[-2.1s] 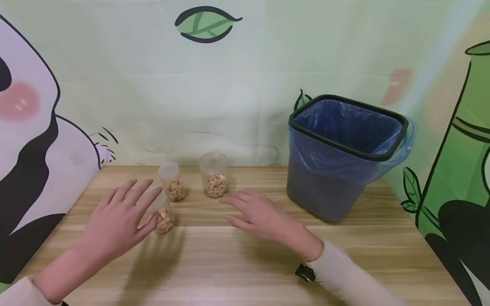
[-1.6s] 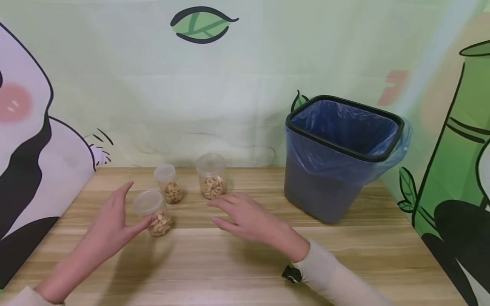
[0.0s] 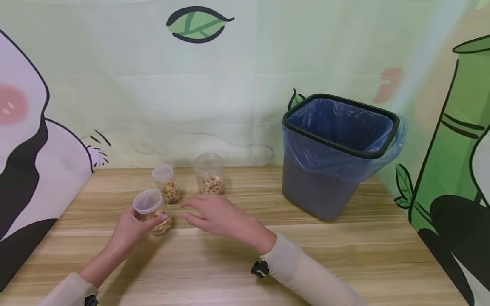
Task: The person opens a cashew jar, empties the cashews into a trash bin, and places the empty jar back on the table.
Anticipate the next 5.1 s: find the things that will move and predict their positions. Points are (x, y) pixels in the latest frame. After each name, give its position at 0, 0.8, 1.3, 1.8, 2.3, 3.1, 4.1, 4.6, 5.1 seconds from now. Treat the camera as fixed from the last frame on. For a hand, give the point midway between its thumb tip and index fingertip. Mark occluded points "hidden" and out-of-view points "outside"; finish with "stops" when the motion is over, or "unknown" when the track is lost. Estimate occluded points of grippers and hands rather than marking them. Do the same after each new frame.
clear plastic cashew jar: (154, 215) (175, 222) (194, 228) (205, 230) (204, 231) (209, 224) (212, 222) (219, 219) (217, 218)
round translucent jar lid: (148, 201) (170, 206) (188, 209) (198, 210) (199, 213) (205, 209) (209, 206) (215, 200) (212, 199)
left hand: (164, 203) (184, 209) (201, 214) (209, 215) (210, 219) (219, 217) (220, 213) (230, 210) (229, 208)
right hand: (184, 205) (183, 197) (185, 200) (195, 203) (195, 211) (199, 207) (215, 200) (209, 189) (211, 190)

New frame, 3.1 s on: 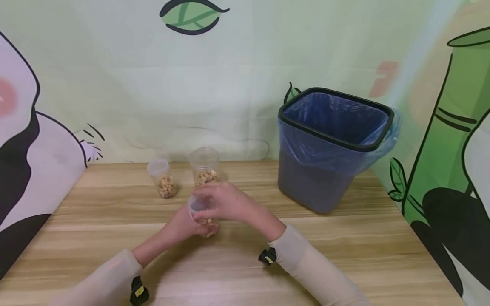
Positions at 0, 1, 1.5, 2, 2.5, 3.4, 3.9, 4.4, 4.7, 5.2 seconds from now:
clear plastic cashew jar: (204, 218) (208, 216) (215, 212) (213, 211) (217, 208) stops
round translucent jar lid: (201, 204) (205, 200) (211, 195) (208, 193) (215, 191) (215, 192) (215, 193) (209, 193) (214, 193) (215, 192)
left hand: (215, 211) (216, 208) (226, 204) stops
right hand: (195, 202) (211, 195) (205, 183) (207, 184) (210, 188) (217, 190) (216, 184) (205, 187) (210, 187) (215, 194)

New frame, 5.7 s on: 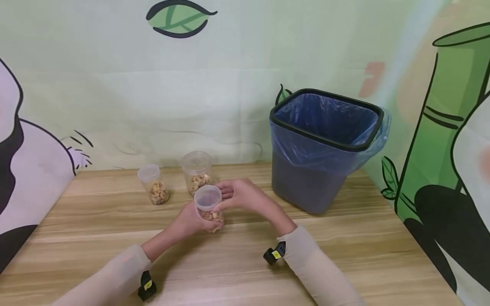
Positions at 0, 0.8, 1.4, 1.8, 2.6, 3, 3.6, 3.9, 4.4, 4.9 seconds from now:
round translucent jar lid: (207, 196) (207, 197) (207, 191) (221, 182) (232, 188) (232, 193) (238, 198) (238, 202) (238, 208) (236, 211)
right hand: (212, 196) (204, 187) (201, 187) (213, 176) (225, 185) (226, 190) (233, 196) (233, 198) (234, 202) (233, 205)

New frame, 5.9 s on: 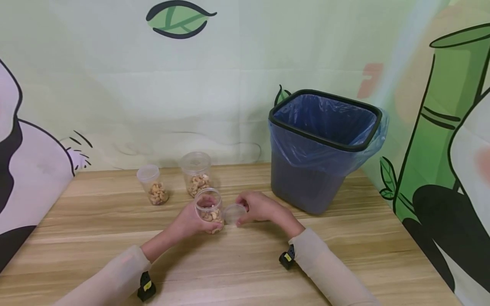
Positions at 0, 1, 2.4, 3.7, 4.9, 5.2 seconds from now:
clear plastic cashew jar: (210, 211) (210, 211) (210, 211) (211, 211) (210, 203) (213, 185)
left hand: (218, 208) (218, 209) (218, 209) (219, 209) (219, 203) (222, 185)
right hand: (235, 210) (246, 182) (355, 136) (361, 129) (354, 127) (355, 127)

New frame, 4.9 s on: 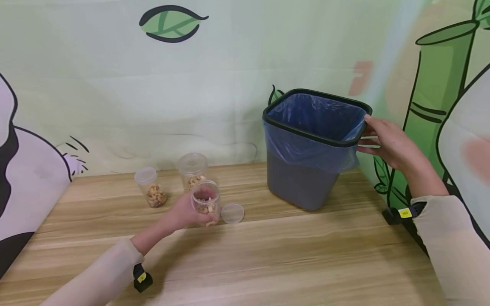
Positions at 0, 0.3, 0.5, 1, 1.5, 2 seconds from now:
clear plastic cashew jar: (207, 203) (210, 185) (214, 169) (230, 124) (245, 96) (248, 81)
left hand: (216, 203) (219, 185) (220, 170) (231, 132) (243, 104) (245, 90)

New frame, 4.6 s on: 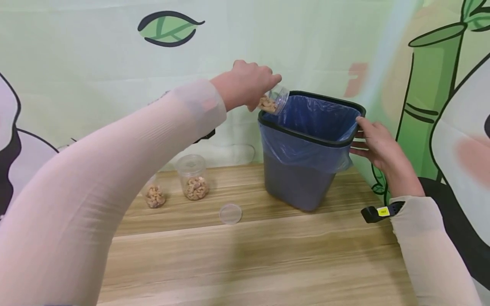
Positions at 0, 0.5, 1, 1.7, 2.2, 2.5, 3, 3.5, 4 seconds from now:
clear plastic cashew jar: (268, 99) (265, 101) (271, 105) (269, 103) (266, 102) (266, 102) (278, 111) (283, 108) (279, 102)
left hand: (259, 101) (253, 104) (260, 106) (259, 105) (255, 103) (257, 102) (271, 106) (274, 103) (267, 97)

